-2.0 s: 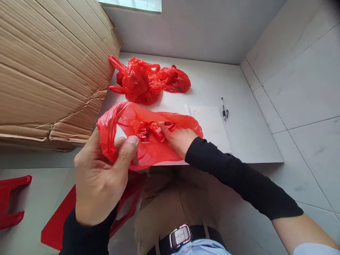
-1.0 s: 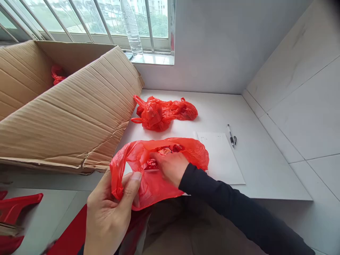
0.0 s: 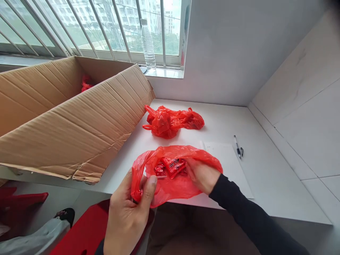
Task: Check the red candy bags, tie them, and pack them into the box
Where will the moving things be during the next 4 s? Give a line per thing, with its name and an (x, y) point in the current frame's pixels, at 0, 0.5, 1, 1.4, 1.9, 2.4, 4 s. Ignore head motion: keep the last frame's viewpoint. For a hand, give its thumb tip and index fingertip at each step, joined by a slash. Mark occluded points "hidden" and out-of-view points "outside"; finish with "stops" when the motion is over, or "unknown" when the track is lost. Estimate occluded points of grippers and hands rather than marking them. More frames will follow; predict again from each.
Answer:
red plastic candy bag: (173, 174) (173, 164) (187, 172) (185, 180) (178, 176) (175, 172) (72, 125)
left hand: (156, 179)/(152, 183) (144, 163)/(146, 169) (191, 178)/(191, 153) (186, 156)/(185, 157) (174, 154)/(177, 150) (175, 172)/(174, 169) (45, 114)/(46, 123)
right hand: (189, 165)/(185, 164) (203, 153)/(197, 153) (198, 162)/(188, 161) (183, 153)/(173, 144) (177, 155)/(175, 153) (171, 171)/(165, 146) (158, 148)/(156, 145)

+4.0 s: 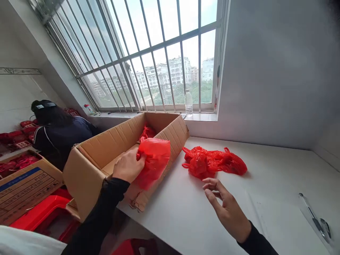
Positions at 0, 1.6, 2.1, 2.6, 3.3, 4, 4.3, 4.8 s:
red plastic candy bag: (153, 160) (157, 136) (161, 136) stops
red plastic candy bag: (198, 162) (198, 162) (199, 158) (208, 172) (228, 224) (224, 221) (217, 214) (217, 212)
large open cardboard box: (127, 159) (127, 159) (137, 160) (149, 161) (189, 158) stops
left hand: (145, 153)/(143, 157) (156, 136)/(155, 136) unknown

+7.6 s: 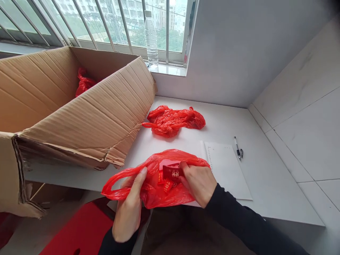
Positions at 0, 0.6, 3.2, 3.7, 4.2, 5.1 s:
red plastic candy bag: (167, 181) (170, 184) (180, 168) (163, 169) (229, 223) (201, 179)
left hand: (148, 169)/(149, 164) (142, 171)/(142, 170) (152, 164)/(155, 157) unknown
right hand: (186, 175)/(184, 171) (197, 193)/(192, 197) (220, 153)/(211, 145) (229, 152)/(225, 155) (294, 156)/(300, 157) (205, 149)/(196, 141)

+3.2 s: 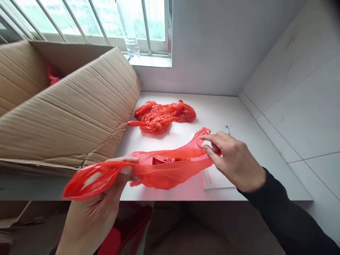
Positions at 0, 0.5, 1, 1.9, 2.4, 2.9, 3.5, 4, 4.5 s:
red plastic candy bag: (166, 169) (148, 169) (196, 224) (180, 178) (175, 179) (161, 183) (166, 196) (159, 178) (155, 178)
right hand: (208, 146)/(200, 139) (218, 144)/(214, 148) (278, 145)/(285, 146) (185, 145)/(175, 137) (197, 132)/(189, 140) (170, 169)/(170, 165) (157, 165)/(155, 170) (173, 141)/(173, 143) (163, 168)/(157, 160)

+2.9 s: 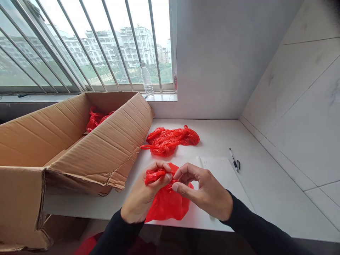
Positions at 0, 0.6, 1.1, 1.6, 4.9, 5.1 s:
red plastic candy bag: (169, 197) (174, 210) (169, 195) (165, 198) (94, 120) (94, 120)
left hand: (173, 175)/(169, 173) (162, 186)/(174, 176) (145, 194)/(149, 175) (166, 198)/(170, 178) unknown
right hand: (175, 184)/(175, 181) (166, 181)/(164, 187) (179, 162)/(180, 164) (171, 188)/(166, 180) unknown

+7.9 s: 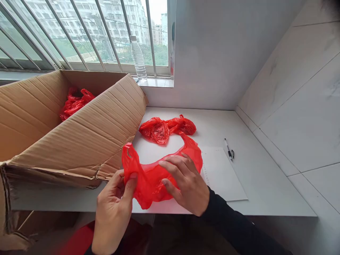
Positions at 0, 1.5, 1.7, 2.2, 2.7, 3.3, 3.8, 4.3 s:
red plastic candy bag: (162, 177) (160, 194) (159, 198) (157, 199) (154, 205) (160, 202) (160, 200) (163, 201)
left hand: (137, 175)/(137, 175) (128, 191)/(124, 173) (125, 194)/(121, 172) (120, 208)/(125, 201) (113, 208)/(117, 206) (120, 204)/(123, 188) stops
right hand: (170, 179)/(162, 167) (169, 216)/(164, 218) (167, 210)/(153, 211) (172, 203)/(162, 200) (165, 207)/(155, 197) (174, 201)/(173, 202) (171, 192)/(167, 192) (177, 198)/(179, 204)

